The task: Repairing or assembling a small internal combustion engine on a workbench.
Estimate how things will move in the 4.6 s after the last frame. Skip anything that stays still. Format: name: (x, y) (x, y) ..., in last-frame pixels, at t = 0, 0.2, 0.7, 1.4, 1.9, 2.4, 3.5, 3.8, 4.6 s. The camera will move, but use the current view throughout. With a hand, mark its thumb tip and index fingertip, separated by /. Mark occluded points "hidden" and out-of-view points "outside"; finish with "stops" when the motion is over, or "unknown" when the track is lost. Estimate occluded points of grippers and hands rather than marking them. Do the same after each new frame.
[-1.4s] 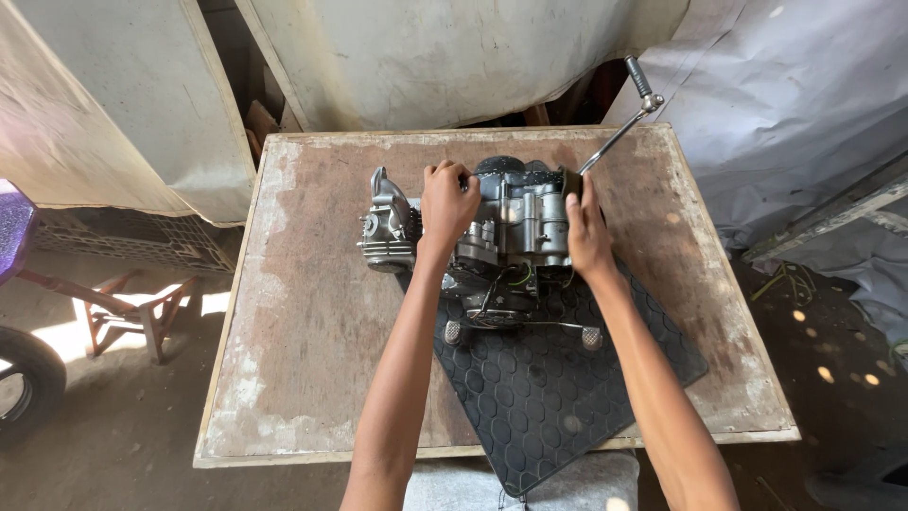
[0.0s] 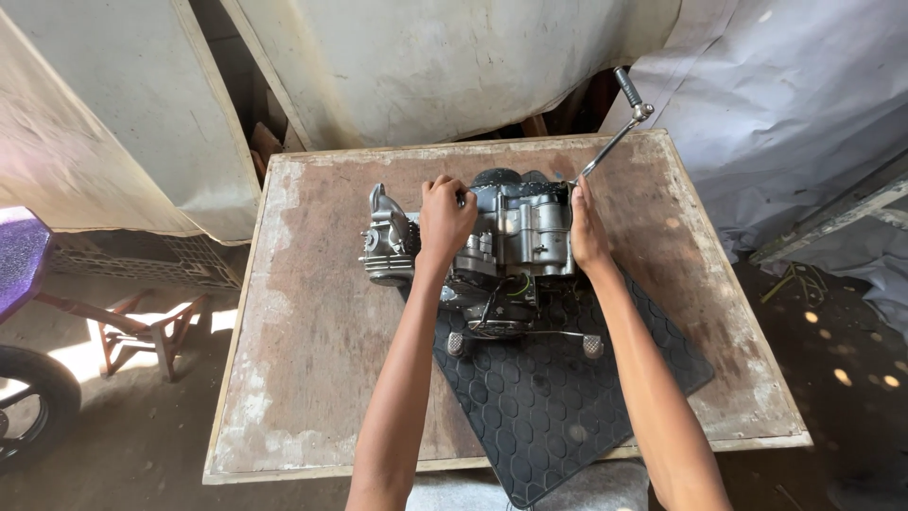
dark olive cloth: hidden (589, 224) (564, 250) (577, 208) (574, 255) (575, 223) (607, 239) (611, 240) (591, 238)
right hand: (575, 182)/(579, 171) (569, 199)/(574, 179) (547, 272)/(562, 234) (555, 203)/(568, 175) (556, 282)/(573, 241) (549, 230)/(566, 195) (569, 187)/(570, 171) (567, 192)/(569, 173) (550, 237)/(574, 195)

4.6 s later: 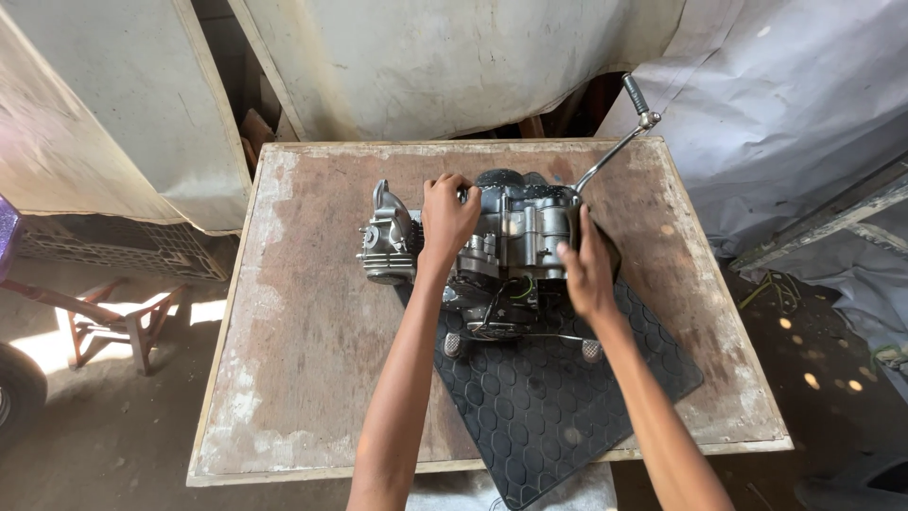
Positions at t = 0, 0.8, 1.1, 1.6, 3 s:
right hand: (556, 239)/(579, 198) (573, 189)/(573, 172) (571, 198)/(576, 177) (543, 282)/(567, 234) (549, 239)/(569, 202)

